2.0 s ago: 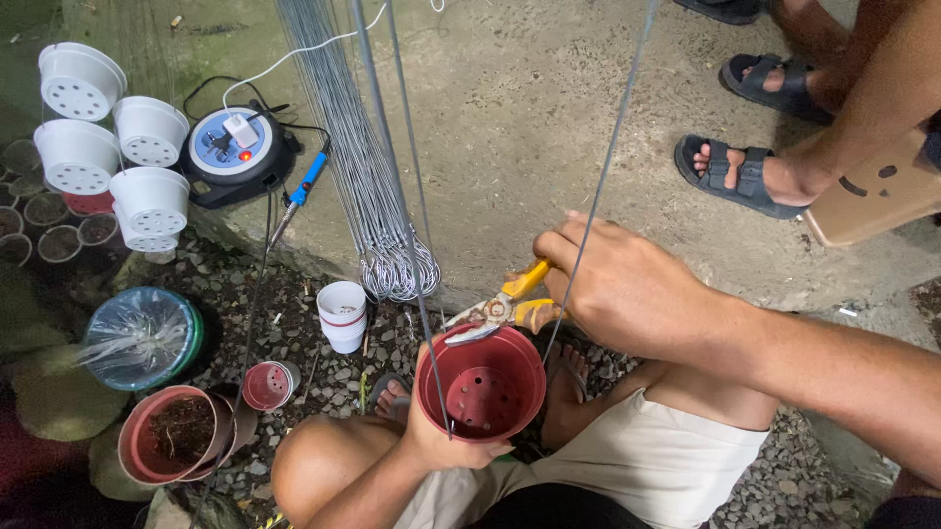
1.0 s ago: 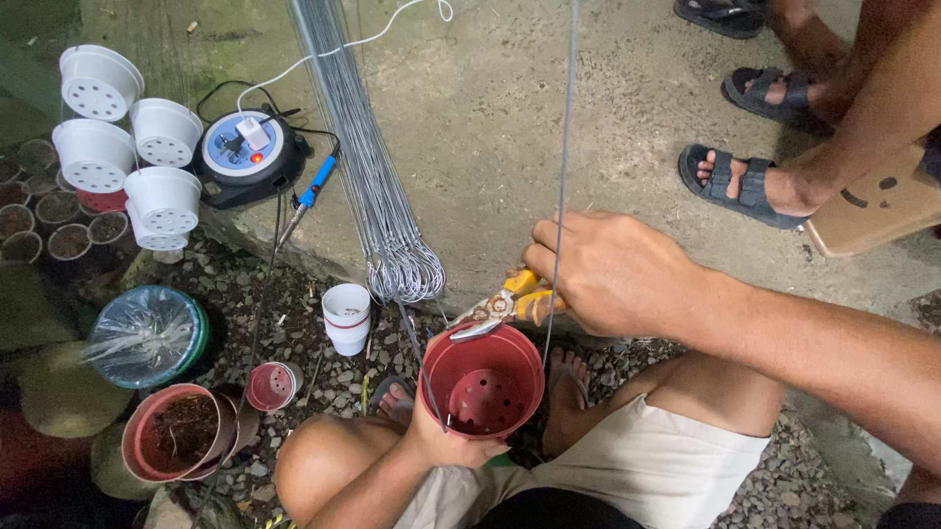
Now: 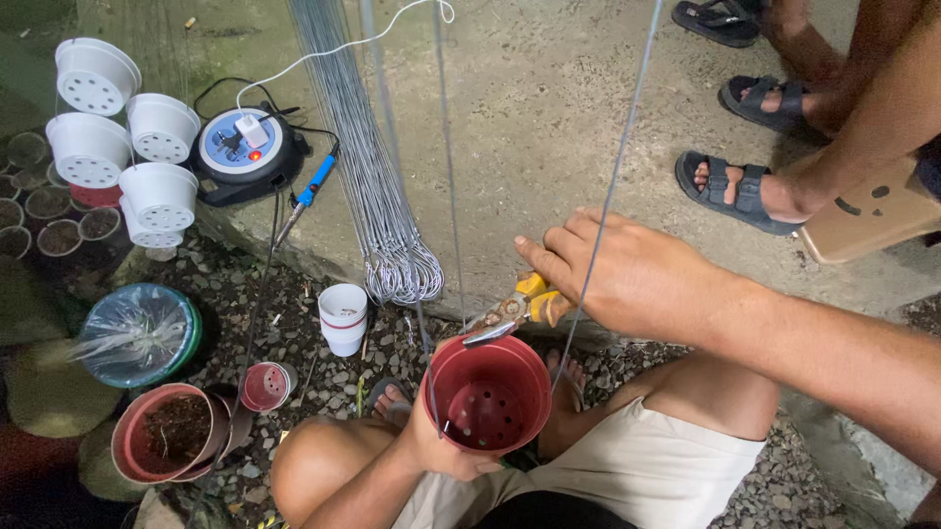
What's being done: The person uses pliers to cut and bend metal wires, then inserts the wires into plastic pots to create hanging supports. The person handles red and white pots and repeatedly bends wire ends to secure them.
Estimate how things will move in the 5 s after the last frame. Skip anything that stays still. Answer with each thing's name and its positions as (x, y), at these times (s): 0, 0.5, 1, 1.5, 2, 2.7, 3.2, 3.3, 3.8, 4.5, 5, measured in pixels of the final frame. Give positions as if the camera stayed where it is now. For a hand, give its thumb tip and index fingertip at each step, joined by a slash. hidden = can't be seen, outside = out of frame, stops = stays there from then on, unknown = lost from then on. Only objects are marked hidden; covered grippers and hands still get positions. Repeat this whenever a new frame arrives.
three-strand wire hanger: (450, 162) (455, 166) (497, 169) (490, 165) (474, 166) (446, 164) (470, 168) (472, 167) (442, 164) stops
right hand: (570, 293)/(526, 236) (567, 318)/(562, 273) (572, 318)/(582, 291) (585, 304)/(593, 279) (581, 310)/(595, 293) (578, 318)/(596, 300) (581, 307)/(587, 276) (579, 317)/(585, 279) (578, 311)/(582, 284) (571, 325)/(589, 313) (551, 322)/(531, 245)

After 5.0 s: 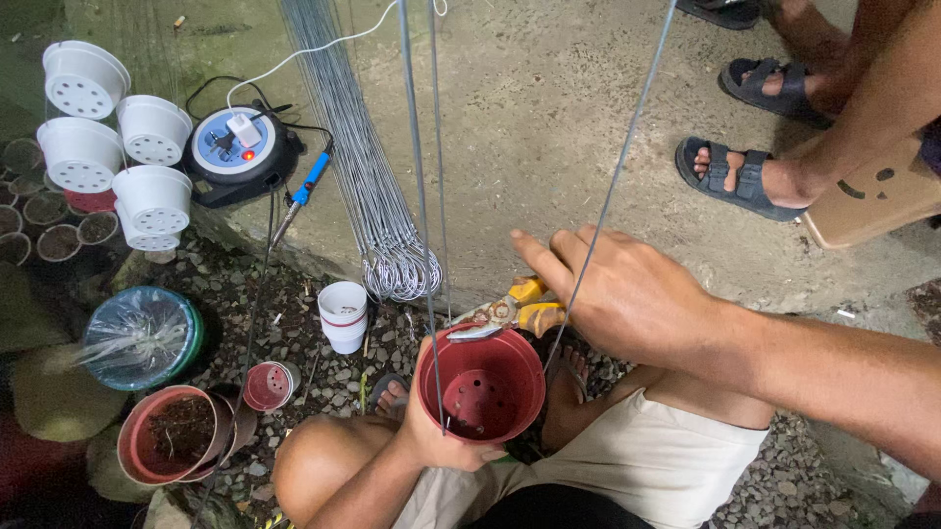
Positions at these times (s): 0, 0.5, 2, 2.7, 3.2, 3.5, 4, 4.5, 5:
red plastic pot: (481, 384) (485, 384) (463, 314) (451, 326) (437, 351) (445, 372) (476, 372) (483, 372) (498, 382)
yellow-handled pliers: (528, 304) (532, 306) (519, 247) (530, 323) (525, 360) (570, 310) (547, 292) (540, 304) (555, 310)
three-strand wire hanger: (440, 162) (450, 160) (463, 114) (494, 137) (429, 146) (474, 159) (461, 160) (468, 168) (488, 169)
left hand: (496, 453)/(466, 333) (501, 451)/(476, 333) (459, 369)/(403, 268) (501, 393)/(395, 287) (479, 408)/(413, 307) (469, 428)/(435, 323) (503, 433)/(461, 318) (512, 430)/(464, 320) (516, 442)/(481, 330)
right hand: (549, 316)/(527, 239) (550, 315)/(555, 275) (521, 283)/(499, 288) (501, 358)/(506, 314) (495, 383)/(502, 331) (551, 328)/(550, 311) (593, 308)/(573, 281) (588, 320)/(570, 288) (601, 312)/(607, 291)

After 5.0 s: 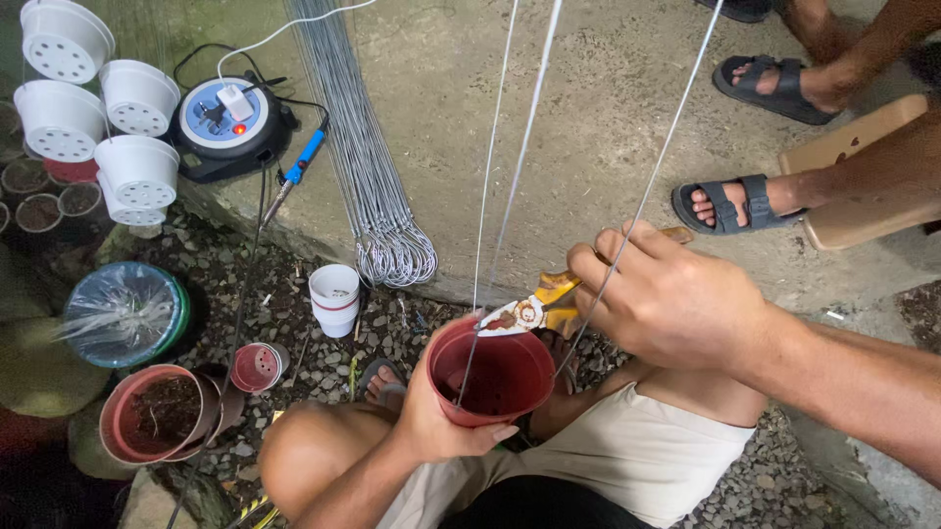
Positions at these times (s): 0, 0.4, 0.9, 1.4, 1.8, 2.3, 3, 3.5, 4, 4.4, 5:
yellow-handled pliers: (553, 303) (559, 292) (554, 283) (541, 287) (538, 289) (538, 293) stops
three-strand wire hanger: (490, 154) (483, 148) (496, 149) (502, 148) (489, 147) (491, 156) (507, 147) (505, 141) (518, 143) (484, 149) (474, 147)
left hand: (507, 433)/(476, 319) (489, 427)/(474, 316) (495, 441)/(478, 326) (499, 442)/(476, 326) (493, 439)/(473, 325) (494, 446)/(469, 330) (500, 439)/(470, 329) (503, 438)/(467, 328) stops
right hand: (600, 307)/(607, 285) (613, 297)/(582, 262) (609, 293)/(577, 248) (591, 308)/(549, 256) (585, 310)/(559, 261) (590, 314)/(561, 265) (571, 317)/(564, 272) (577, 309)/(565, 270) (588, 314)/(562, 258) (579, 317)/(562, 261) (573, 320)/(554, 273)

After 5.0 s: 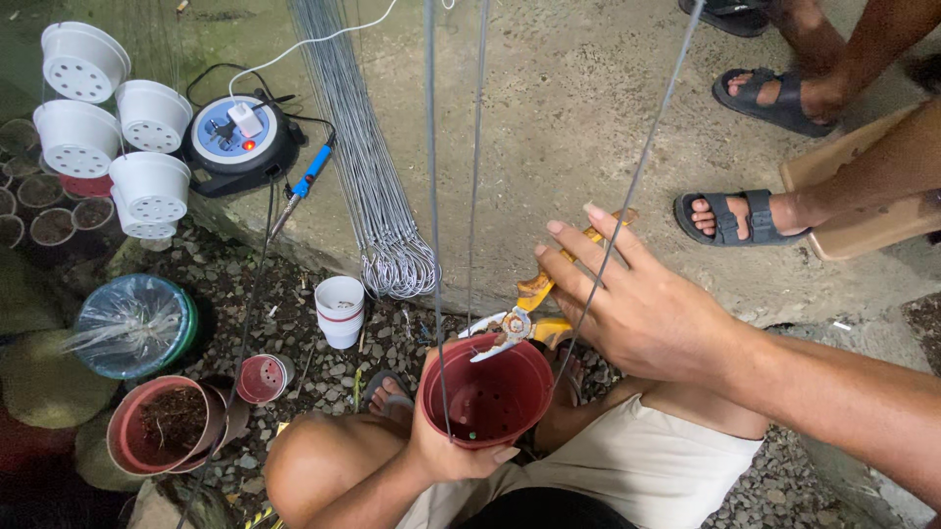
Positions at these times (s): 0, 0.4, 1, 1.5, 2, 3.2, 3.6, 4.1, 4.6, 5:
three-strand wire hanger: (476, 162) (461, 165) (451, 164) (524, 168) (488, 169) (534, 169) (530, 169) (516, 166) (503, 168) (496, 167)
left hand: (514, 451)/(479, 343) (510, 449)/(481, 342) (505, 452)/(479, 341) (502, 459)/(483, 344) (501, 455)/(483, 348) (493, 467)/(476, 350) (498, 462)/(475, 349) (495, 454)/(472, 347) stops
right hand: (575, 332)/(556, 285) (582, 333)/(560, 283) (580, 336)/(565, 282) (595, 330)/(565, 280) (586, 335)/(569, 283) (593, 323)/(565, 277) (590, 328)/(575, 284) (583, 332)/(589, 311) (588, 322)/(570, 280) (591, 324)/(578, 291)

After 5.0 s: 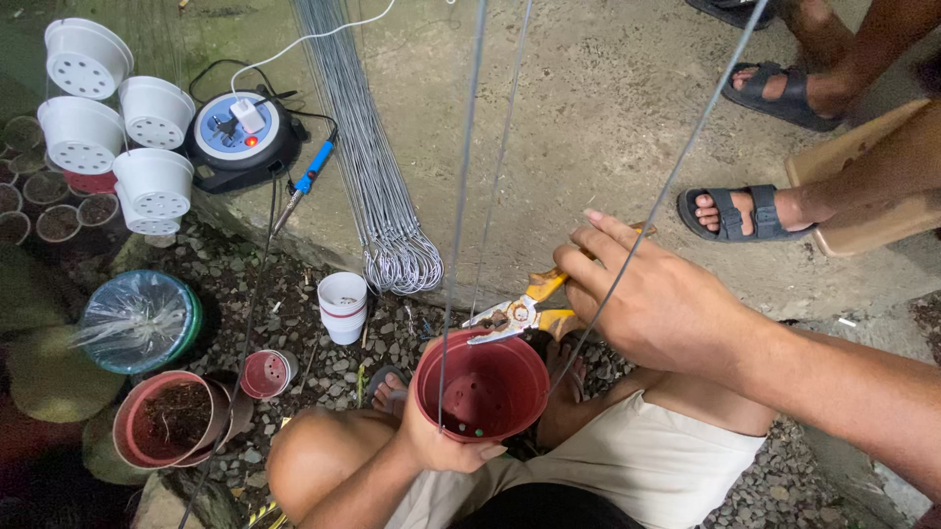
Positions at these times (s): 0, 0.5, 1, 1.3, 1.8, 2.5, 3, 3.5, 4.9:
red plastic pot: (482, 385) (493, 388) (498, 388) (502, 390) (485, 382) (478, 384) (486, 388) (467, 369) (425, 267)
yellow-handled pliers: (545, 301) (555, 310) (561, 314) (562, 316) (559, 306) (546, 295) (547, 306) (544, 295) (546, 227)
three-strand wire hanger: (498, 162) (546, 161) (568, 161) (586, 160) (508, 158) (500, 154) (528, 156) (466, 126) (455, 72)
left hand: (499, 446)/(475, 337) (499, 452)/(486, 343) (505, 453)/(490, 342) (509, 455)/(495, 344) (494, 443)/(472, 332) (483, 451)/(474, 337) (495, 456)/(483, 341) (469, 432)/(460, 323) (465, 291)/(372, 261)
right hand: (594, 320)/(581, 286) (599, 328)/(601, 304) (606, 331)/(606, 310) (608, 330)/(608, 311) (598, 321)/(572, 299) (579, 306)/(578, 279) (586, 316)/(587, 298) (574, 309)/(547, 288) (441, 328)/(456, 227)

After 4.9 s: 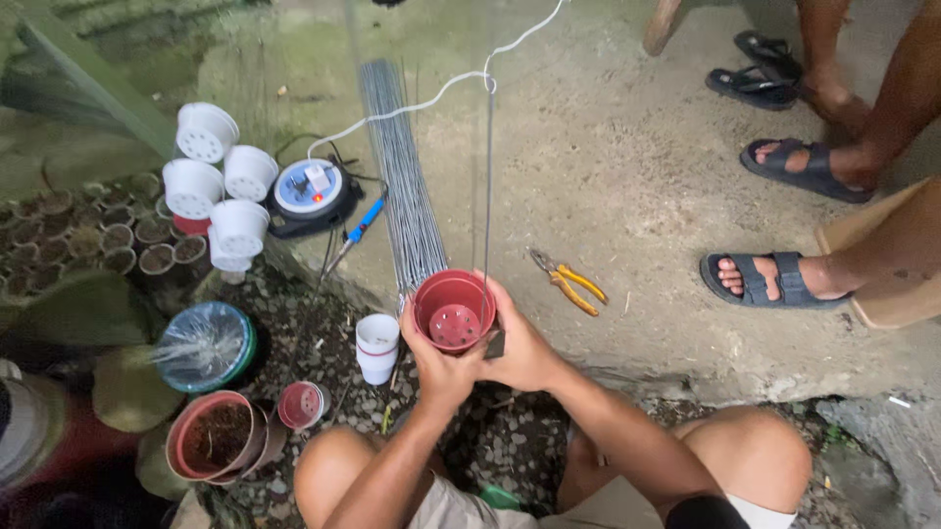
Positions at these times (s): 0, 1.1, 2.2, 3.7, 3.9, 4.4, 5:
red plastic pot: (453, 310) (466, 377) (449, 416) (484, 436) (450, 396) (444, 389) (444, 378)
three-strand wire hanger: (488, 147) (406, 80) (442, 176) (486, 293) (433, 268) (423, 254) (405, 262)
left hand: (489, 336)/(407, 302) (350, 184)/(341, 126) (436, 149)/(458, 143) (489, 347)/(497, 343) (447, 310)/(454, 304) (439, 309)/(445, 302) (433, 303)/(440, 296)
right hand: (463, 367)/(482, 276) (436, 403)/(465, 322) (550, 267)/(534, 265) (593, 112)/(617, 61) (581, 382)/(580, 352) (623, 437)/(633, 393) (524, 525)/(511, 469)

